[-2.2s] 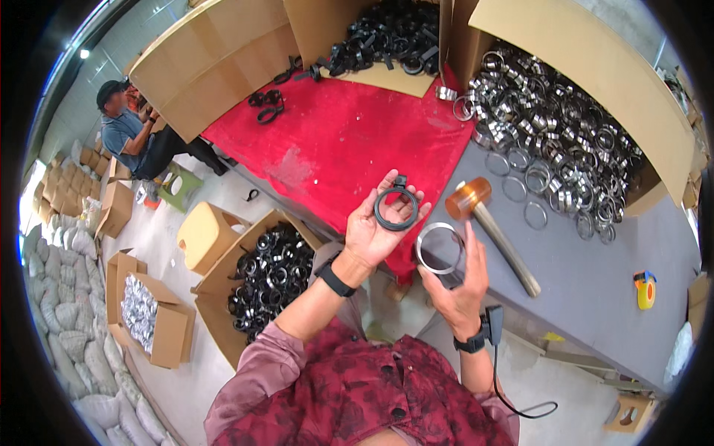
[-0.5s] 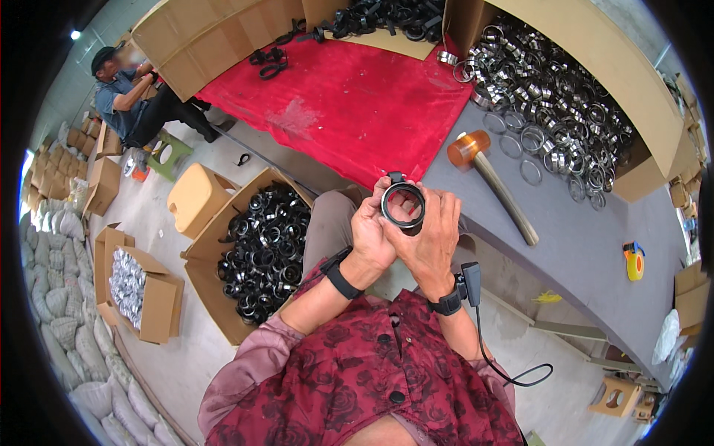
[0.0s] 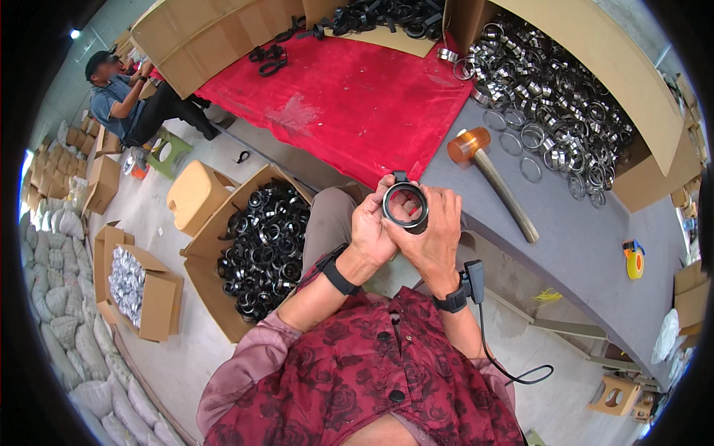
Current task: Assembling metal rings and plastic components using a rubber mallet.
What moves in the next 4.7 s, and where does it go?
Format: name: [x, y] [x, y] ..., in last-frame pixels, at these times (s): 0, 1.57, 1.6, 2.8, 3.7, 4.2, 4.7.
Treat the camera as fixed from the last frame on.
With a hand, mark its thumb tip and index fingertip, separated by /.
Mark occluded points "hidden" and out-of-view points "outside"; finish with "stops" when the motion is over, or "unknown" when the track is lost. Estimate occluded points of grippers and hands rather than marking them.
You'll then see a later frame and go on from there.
black plastic ring clamp: [405, 204] [403, 217] [403, 218] [402, 220] [400, 231] [401, 242] [414, 239]
shiny metal ring: [405, 205] [403, 218] [403, 219] [403, 222] [401, 232] [402, 243] [415, 240]
left hand: [383, 193]/[390, 178] [385, 198]/[394, 196] [385, 198]/[394, 197] [389, 202]/[388, 174] [390, 214]/[394, 181] [395, 228]/[399, 198] [385, 210]/[392, 196]
right hand: [391, 221]/[422, 185] [392, 233]/[415, 205] [391, 233]/[415, 205] [397, 238]/[414, 201] [414, 223]/[413, 212] [416, 232]/[416, 231] [422, 217]/[420, 227]

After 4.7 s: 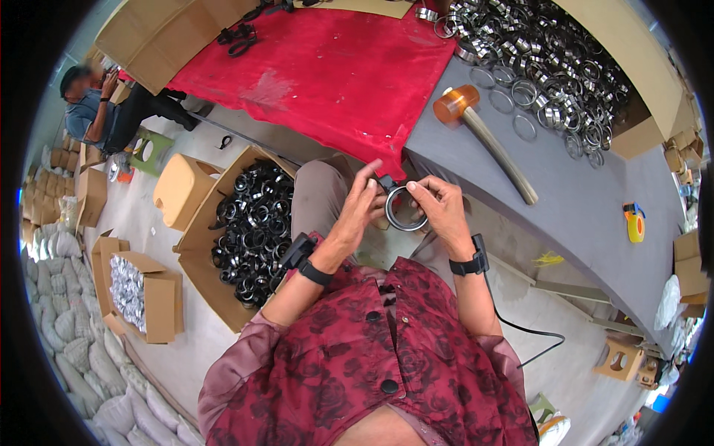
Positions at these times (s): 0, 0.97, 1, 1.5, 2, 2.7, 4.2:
black plastic ring clamp: [405, 207] [407, 212] [408, 210] [407, 205] [406, 206] [406, 217] [401, 247]
shiny metal ring: [406, 209] [408, 211] [409, 210] [408, 204] [407, 205] [408, 216] [402, 246]
left hand: [371, 179]/[378, 163] [384, 215]/[390, 213] [385, 216]/[390, 213] [389, 219]/[386, 208] [389, 215]/[392, 214] [393, 225]/[389, 219] [388, 249]/[383, 252]
right hand: [411, 183]/[411, 194] [434, 179]/[410, 191] [433, 179]/[411, 190] [395, 236]/[414, 177] [397, 234]/[413, 174] [403, 234]/[408, 192] [398, 272]/[404, 221]

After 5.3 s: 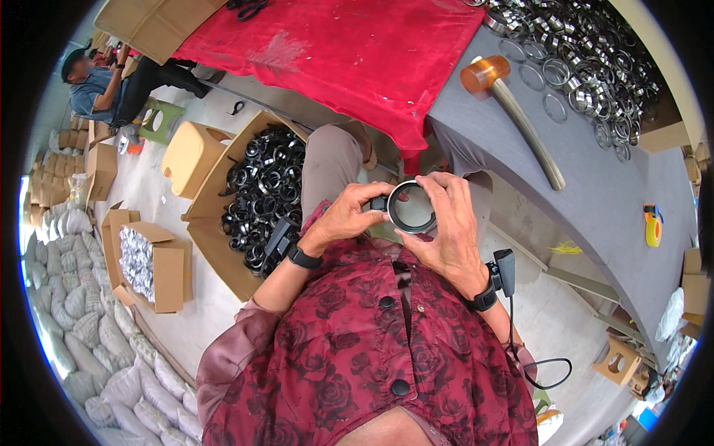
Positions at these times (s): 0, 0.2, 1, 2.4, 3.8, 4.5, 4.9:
black plastic ring clamp: [411, 207] [410, 207] [413, 204] [410, 105] stops
shiny metal ring: [412, 207] [411, 207] [414, 204] [410, 101] [416, 97] stops
orange rubber mallet: [512, 108] [512, 108] [512, 108] [511, 108] [476, 28] [488, 125] [440, 107]
left hand: [391, 219]/[401, 194] [391, 220]/[401, 197] [393, 206]/[397, 203] [397, 125]/[389, 117] [410, 131]/[398, 126] stops
right hand: [408, 230]/[422, 178] [407, 232]/[420, 179] [407, 228]/[421, 177] [532, 146]/[546, 122] [499, 127]/[505, 55] [485, 200]/[507, 146] [467, 176]/[456, 119]

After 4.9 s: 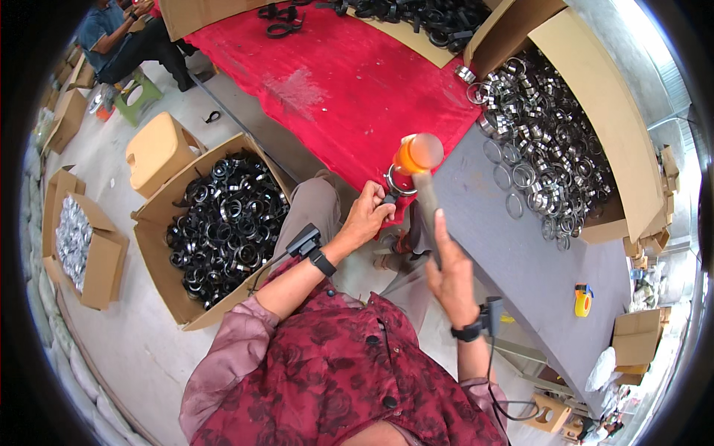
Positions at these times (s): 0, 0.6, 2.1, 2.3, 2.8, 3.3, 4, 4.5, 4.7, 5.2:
black plastic ring clamp: [400, 183] [250, 198] hidden hidden hidden hidden hidden hidden hidden hidden
shiny metal ring: [403, 180] [248, 193] hidden hidden hidden hidden hidden hidden hidden hidden
orange rubber mallet: [426, 195] [490, 209] [481, 215] stops
heap of black plastic clamps: [430, 17] [430, 17] [430, 17] [430, 17] [430, 17] [430, 17] [425, 19] [410, 55] [411, 62] [391, 64]
left hand: [390, 207]/[382, 199] [257, 214]/[243, 205] [336, 107]/[335, 88] [332, 109]/[330, 92] [340, 89]/[342, 78] [349, 72]/[345, 61] [362, 62]/[358, 51] unknown
right hand: [436, 258]/[443, 213] [479, 249]/[499, 223] [430, 97]/[435, 64] [417, 36]/[429, 22] [446, 9]/[465, 11] [471, 5]/[474, 10] [469, 8]/[476, 15] [474, 27]/[477, 29] [461, 33]/[464, 38] [450, 40]/[455, 44]

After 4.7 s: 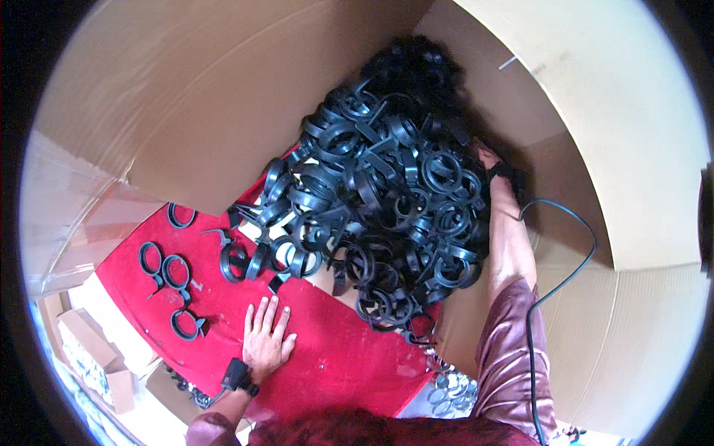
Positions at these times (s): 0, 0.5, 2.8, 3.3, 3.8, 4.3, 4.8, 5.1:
heap of black plastic clamps: [379, 195] [345, 238] [329, 396] stops
heap of shiny metal rings: [450, 388] [450, 388] [450, 388] [475, 384] [468, 396] [486, 386] stops
left hand: [294, 338]/[285, 311] [299, 342]/[277, 300] [240, 382]/[233, 359] [294, 433]/[278, 417] [303, 423]/[283, 411] [315, 428]/[304, 416] [346, 437]/[329, 424] [342, 436]/[327, 425]
right hand: [461, 140]/[465, 135] [438, 193]/[446, 187] [383, 403]/[422, 386] [464, 363]/[486, 346] [426, 411]/[425, 408] [451, 411]/[453, 406] [457, 409]/[458, 400] [462, 412]/[475, 400]

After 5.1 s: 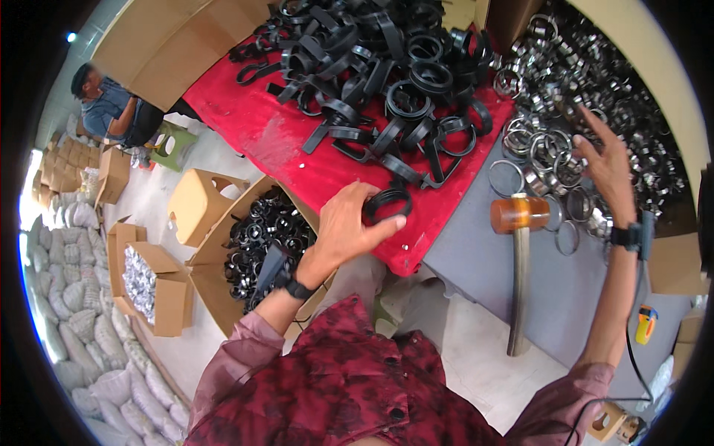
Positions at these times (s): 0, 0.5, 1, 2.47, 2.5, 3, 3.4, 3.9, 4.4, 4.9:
black plastic ring clamp: [387, 205] [438, 232] [454, 226] [461, 256] [456, 266] [390, 319] [422, 345] [425, 323] [359, 284] [336, 273]
left hand: [399, 220]/[375, 194] [439, 220]/[449, 232] [451, 254]/[443, 214] [312, 350]/[310, 344] [314, 356]/[314, 354] [296, 306]/[303, 298] [411, 334]/[412, 331] [383, 329]/[395, 326] [335, 295]/[348, 304] [316, 287]/[329, 297]
right hand: [579, 138]/[580, 108] [464, 213]/[448, 213] [445, 192]/[457, 203] [463, 255]/[468, 222] [457, 265]/[463, 233] [399, 319]/[388, 302] [430, 343]/[423, 334] [440, 338]/[461, 312] [412, 272]/[442, 237] [443, 104]/[461, 76]

